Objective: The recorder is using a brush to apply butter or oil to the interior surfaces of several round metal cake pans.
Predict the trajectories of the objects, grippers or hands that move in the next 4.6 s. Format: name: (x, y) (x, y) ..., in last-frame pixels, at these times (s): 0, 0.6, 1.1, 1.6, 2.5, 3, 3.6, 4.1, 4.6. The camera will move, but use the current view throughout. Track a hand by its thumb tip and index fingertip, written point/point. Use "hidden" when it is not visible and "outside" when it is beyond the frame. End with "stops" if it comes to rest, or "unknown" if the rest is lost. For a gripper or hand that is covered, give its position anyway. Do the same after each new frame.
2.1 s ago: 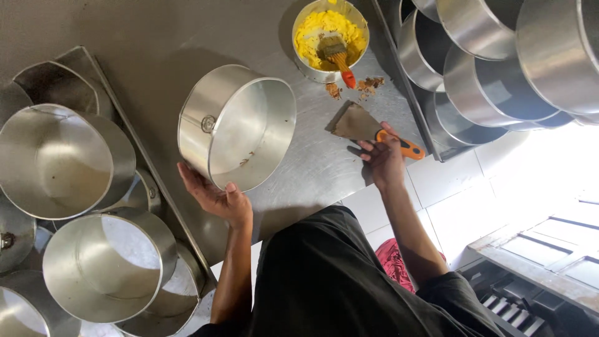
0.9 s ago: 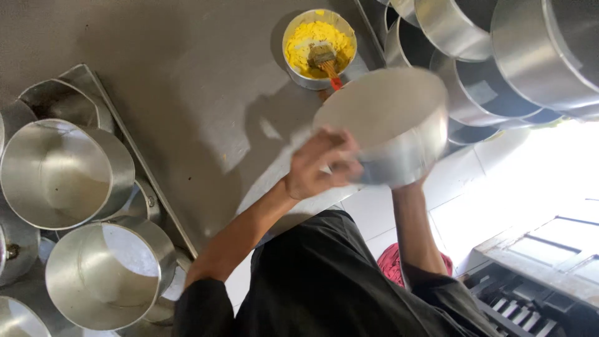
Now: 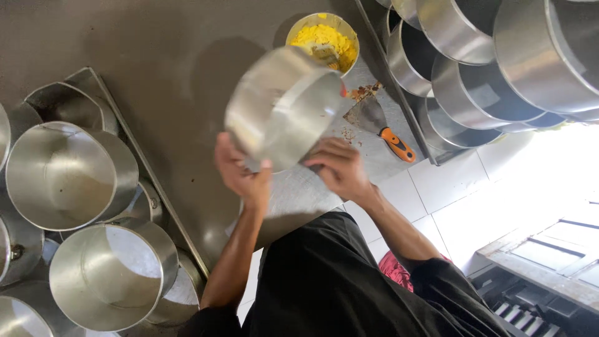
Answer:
round metal cake pan: (285, 109) (243, 165) (245, 175) (246, 173) (247, 170) (250, 168) stops
pastry brush with red-tipped handle: (331, 62) (322, 70) (312, 63) (310, 65) (237, 172) (259, 198) (222, 193) (237, 163) (214, 187)
left hand: (268, 160)/(226, 139) (209, 189)/(203, 178) (207, 192)/(208, 185) (209, 194)/(210, 185) (216, 195)/(205, 177) (217, 194)/(207, 176) (218, 191)/(207, 174) (219, 190)/(209, 176) (213, 187)/(207, 173)
right hand: (326, 167)/(310, 164) (329, 90)/(324, 74) (325, 72)/(312, 64) (325, 73)/(314, 66) (264, 179)/(250, 175) (285, 197)/(272, 197) (248, 192)/(240, 190) (260, 170)/(251, 169) (232, 190)/(224, 186)

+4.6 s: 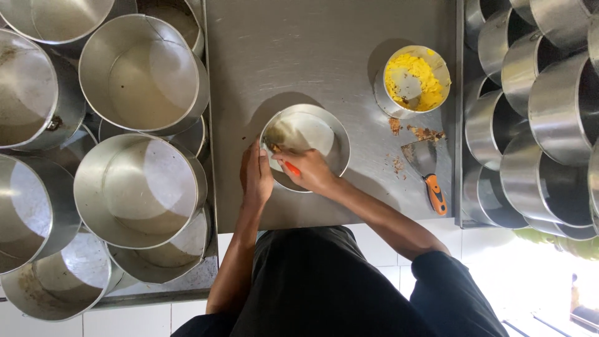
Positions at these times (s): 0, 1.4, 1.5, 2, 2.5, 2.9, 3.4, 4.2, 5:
pastry brush with red-tipped handle: (282, 154) (325, 156) (326, 154) (307, 142) (315, 153) (295, 145) (331, 139) (326, 143) (317, 144)
right hand: (281, 163)/(275, 155) (318, 156)/(316, 163) (320, 156)/(319, 160) (309, 155)/(308, 147) (317, 165)/(305, 163) (305, 150)/(294, 144) (327, 154)/(318, 152) (322, 157)/(314, 152) (314, 155)/(306, 153)

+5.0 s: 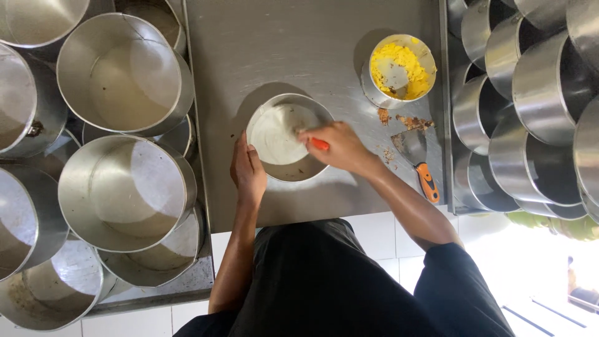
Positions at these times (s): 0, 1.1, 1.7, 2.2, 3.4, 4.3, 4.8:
round metal cake pan: (291, 137) (284, 145) (283, 124) (290, 127) (291, 121) (303, 121) (299, 123)
pastry brush with red-tipped handle: (308, 139) (322, 152) (309, 145) (303, 142) (311, 134) (311, 140) (315, 135)
left hand: (249, 146)/(245, 131) (243, 143)/(234, 132) (251, 148)/(233, 113) (263, 154)/(243, 121) (284, 137)/(268, 103) (303, 138)/(288, 102) (293, 141)/(282, 104)
right hand: (305, 150)/(298, 149) (323, 160)/(317, 153) (313, 158)/(305, 144) (305, 144)/(296, 138) (313, 139)/(303, 134) (305, 146)/(308, 144) (320, 143)/(308, 139)

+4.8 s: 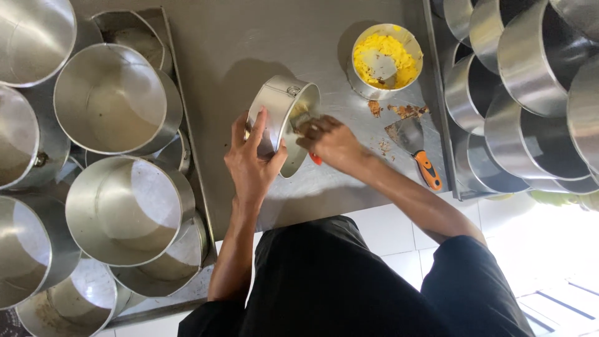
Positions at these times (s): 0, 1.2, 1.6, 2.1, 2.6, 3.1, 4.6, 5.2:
round metal cake pan: (285, 124) (295, 122) (300, 116) (306, 109) (306, 109) (308, 109) (279, 137) (274, 138)
pastry brush with red-tipped handle: (307, 134) (319, 162) (325, 144) (336, 148) (326, 154) (325, 145) (312, 169) (304, 162)
left hand: (282, 143)/(264, 108) (290, 143)/(280, 105) (295, 136)/(287, 99) (306, 129)/(298, 88) (307, 125)/(301, 86) (309, 125)/(302, 84) (263, 168)/(248, 138) (258, 170)/(238, 140)
right hand: (313, 142)/(300, 139) (329, 173)/(319, 171) (329, 145)/(314, 145) (343, 158)/(331, 158) (331, 151)/(319, 150) (332, 140)/(320, 129) (312, 183)/(304, 181) (307, 175)/(297, 172)

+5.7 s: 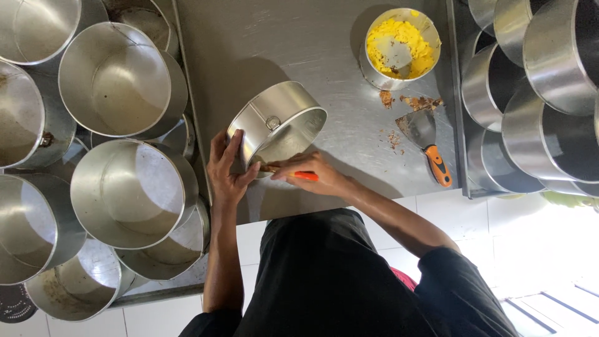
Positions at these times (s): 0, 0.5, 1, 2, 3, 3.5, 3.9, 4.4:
round metal cake pan: (277, 127) (277, 128) (273, 126) (284, 117) (278, 116) (281, 119) (282, 120) (287, 123)
pastry brush with red-tipped handle: (284, 171) (300, 157) (306, 180) (292, 150) (305, 145) (311, 156) (311, 165) (294, 158)
left hand: (259, 162)/(238, 131) (261, 161)/(239, 130) (258, 162)/(231, 131) (266, 146)/(236, 114) (265, 155)/(235, 127) (271, 158)/(240, 129) (272, 158)/(242, 129) (274, 165)/(247, 136)
right hand: (283, 179)/(274, 176) (302, 170)/(295, 166) (313, 191)/(305, 191) (297, 158)/(286, 155) (305, 153)/(297, 149) (316, 168)/(303, 165) (322, 173)/(307, 171) (289, 161)/(283, 156)

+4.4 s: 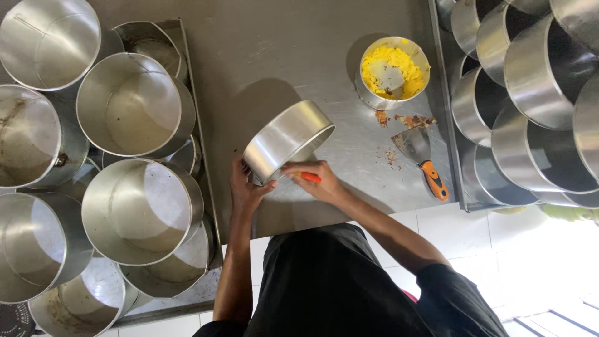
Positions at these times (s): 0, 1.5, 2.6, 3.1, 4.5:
round metal cake pan: (288, 140) (272, 137) (287, 141) (290, 141) (285, 138)
pastry brush with red-tipped handle: (296, 173) (294, 184) (286, 182) (310, 167) (286, 176)
left hand: (277, 181)/(251, 153) (257, 173)/(231, 158) (268, 170)/(241, 150) (271, 170)/(242, 147) (263, 174)/(236, 148)
right hand: (291, 176)/(285, 171) (295, 188)/(290, 184) (288, 183)/(279, 180) (312, 181)/(304, 177) (286, 182)/(279, 178)

